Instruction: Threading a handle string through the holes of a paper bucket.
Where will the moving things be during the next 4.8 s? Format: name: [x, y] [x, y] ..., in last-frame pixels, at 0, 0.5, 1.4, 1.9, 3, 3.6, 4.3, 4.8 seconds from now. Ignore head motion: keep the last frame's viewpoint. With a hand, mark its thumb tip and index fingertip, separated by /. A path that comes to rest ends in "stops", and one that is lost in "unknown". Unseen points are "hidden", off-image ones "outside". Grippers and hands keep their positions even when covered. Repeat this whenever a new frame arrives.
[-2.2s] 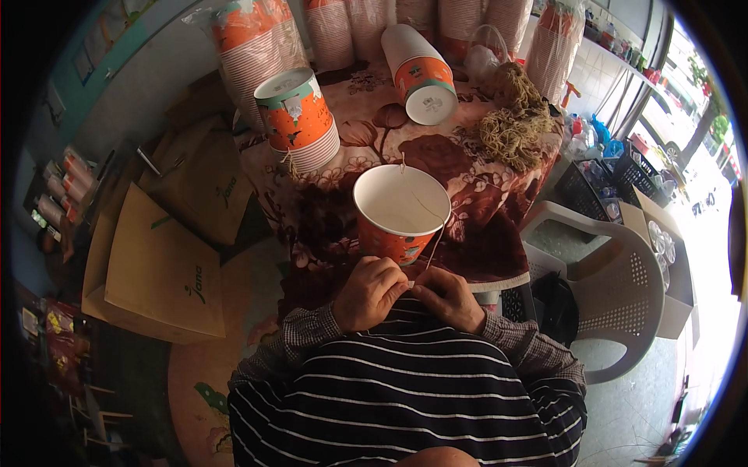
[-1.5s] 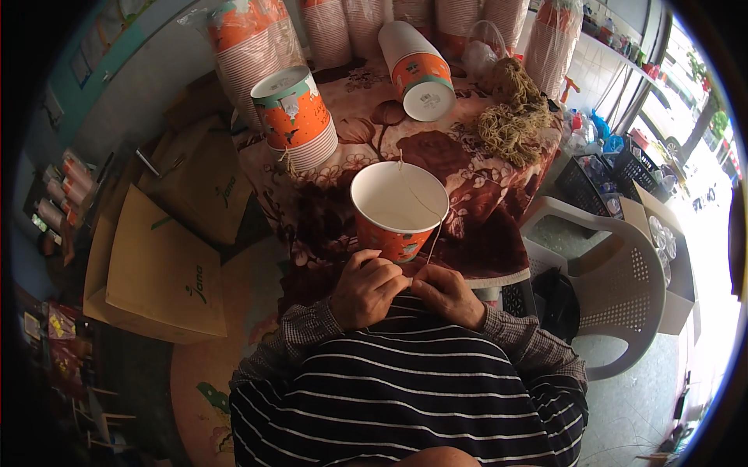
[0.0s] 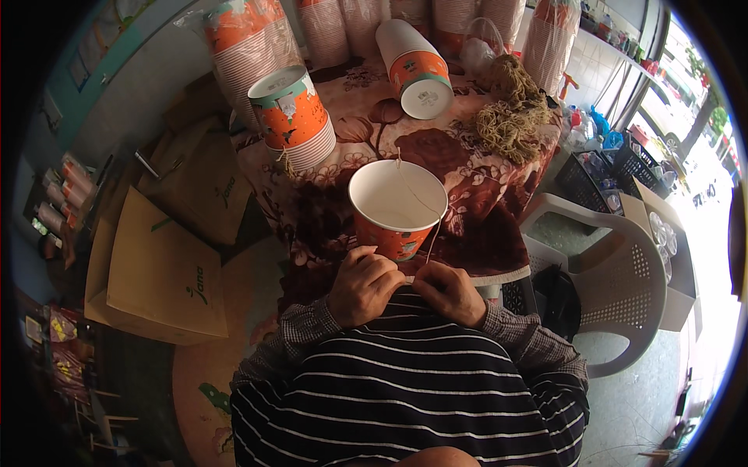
orange paper bucket: [397, 209] [397, 209] [399, 209] [401, 239] [404, 241] stops
thin twine handle string: [438, 222] [438, 222] [447, 206] [414, 214] [424, 209] [425, 209] [414, 206] [412, 212]
left hand: [402, 282]/[403, 278] [400, 280]/[403, 276] [381, 226]/[388, 212] [400, 217]/[401, 212] [414, 224]/[414, 220] [411, 232]/[403, 233] [401, 211]/[397, 211] [404, 198]/[397, 187]
right hand: [419, 286]/[421, 282] [419, 288]/[421, 279] [484, 219]/[483, 220] [429, 236]/[425, 223] [428, 245]/[431, 234] [426, 249]/[428, 237] [409, 196]/[406, 195] [406, 212]/[403, 215]

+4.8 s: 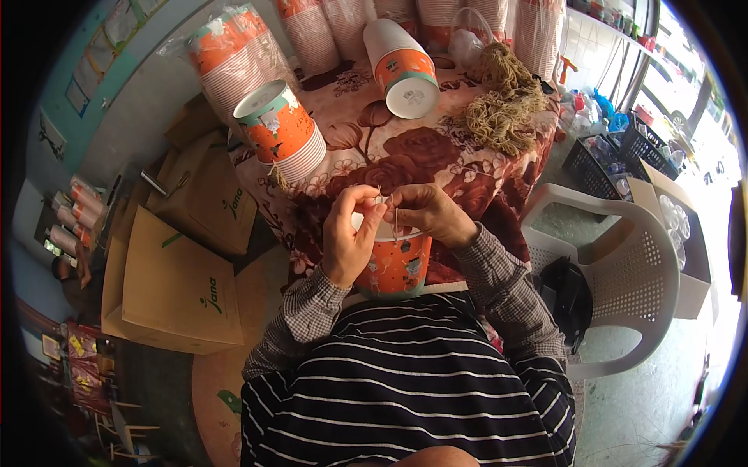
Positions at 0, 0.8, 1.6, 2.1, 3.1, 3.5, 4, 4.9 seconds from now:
left hand: [384, 205]/[377, 194] [403, 230]/[391, 207] [391, 224]/[397, 229] [390, 221]/[397, 226] [386, 199]/[388, 204] [401, 210]/[406, 206] [400, 207]/[403, 206] [393, 203]/[396, 198]
right hand: [390, 218]/[387, 220] [396, 209]/[403, 212] [414, 205]/[410, 193] [408, 218]/[398, 209] [412, 204]/[411, 204] [409, 206]/[406, 205] stops

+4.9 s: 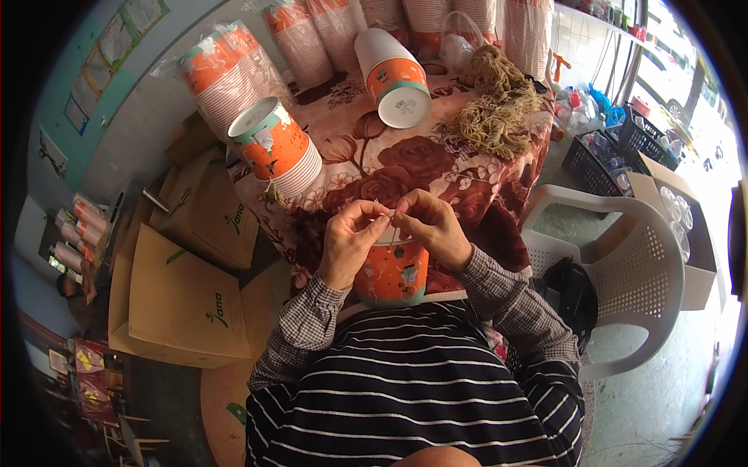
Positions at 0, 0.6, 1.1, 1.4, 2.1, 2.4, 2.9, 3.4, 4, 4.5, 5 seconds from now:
thin twine handle string: [392, 222] [392, 227] [390, 228] [388, 231] [390, 235] [387, 232] [388, 243] [387, 241] [387, 237] [387, 235] [387, 229]
left hand: [387, 215]/[389, 211] [389, 219]/[387, 213] [386, 220]/[387, 210] [380, 220]/[381, 217] [391, 232]/[394, 231] [388, 221]/[390, 220] [392, 229]/[396, 227] [383, 232]/[392, 225] [382, 225]/[386, 226] [385, 227]/[383, 232] [382, 228]/[380, 234]

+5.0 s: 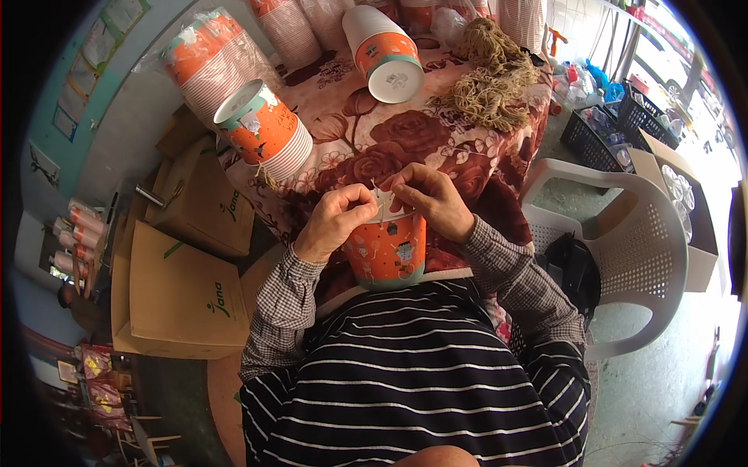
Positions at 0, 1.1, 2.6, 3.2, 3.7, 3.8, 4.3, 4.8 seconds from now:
orange paper bucket: [385, 242] [385, 240] [393, 240] [395, 224] [398, 211] [398, 208] [396, 208] [381, 213]
thin twine handle string: [381, 208] [383, 207] [392, 194] [401, 195] [403, 183] [400, 182] [391, 190] [376, 192]
left hand: [376, 207]/[374, 213] [379, 199]/[378, 204] [393, 197]/[388, 192] [395, 195]/[390, 196] [398, 188]/[393, 188] [394, 185]/[391, 185] [383, 194]/[387, 190] [378, 199]/[375, 198]
right hand: [398, 187]/[395, 190] [403, 179]/[399, 185] [406, 199]/[403, 182] [410, 189]/[416, 179] [412, 178]/[414, 165] [408, 186]/[404, 173] [400, 188]/[394, 180] [383, 191]/[381, 184]

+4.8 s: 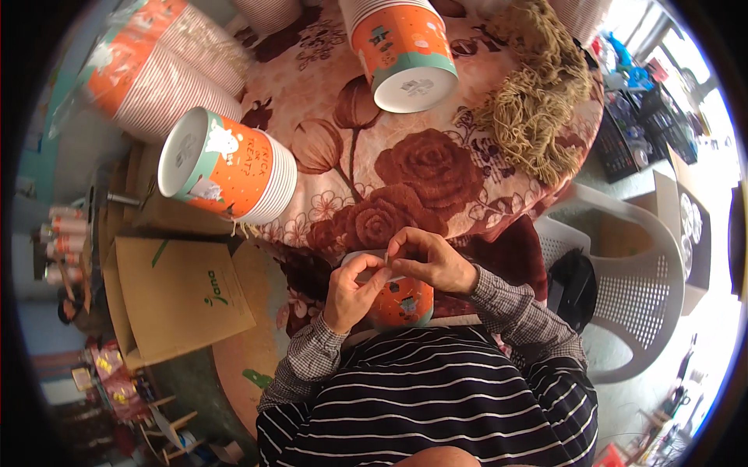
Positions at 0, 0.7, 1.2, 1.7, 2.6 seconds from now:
orange paper bucket: [394, 291] [395, 294] [408, 300] [406, 316] [411, 366]
thin twine handle string: [387, 260] [406, 276] [409, 290] [417, 311] [415, 349]
left hand: [390, 269]/[385, 264] [376, 283]/[374, 282] [402, 300]/[404, 291] [407, 316]/[414, 305] [412, 355]/[406, 345]
right hand: [396, 264]/[393, 252] [449, 231]/[445, 236] [434, 293]/[430, 285] [425, 348]/[425, 334] [429, 354]/[432, 346]

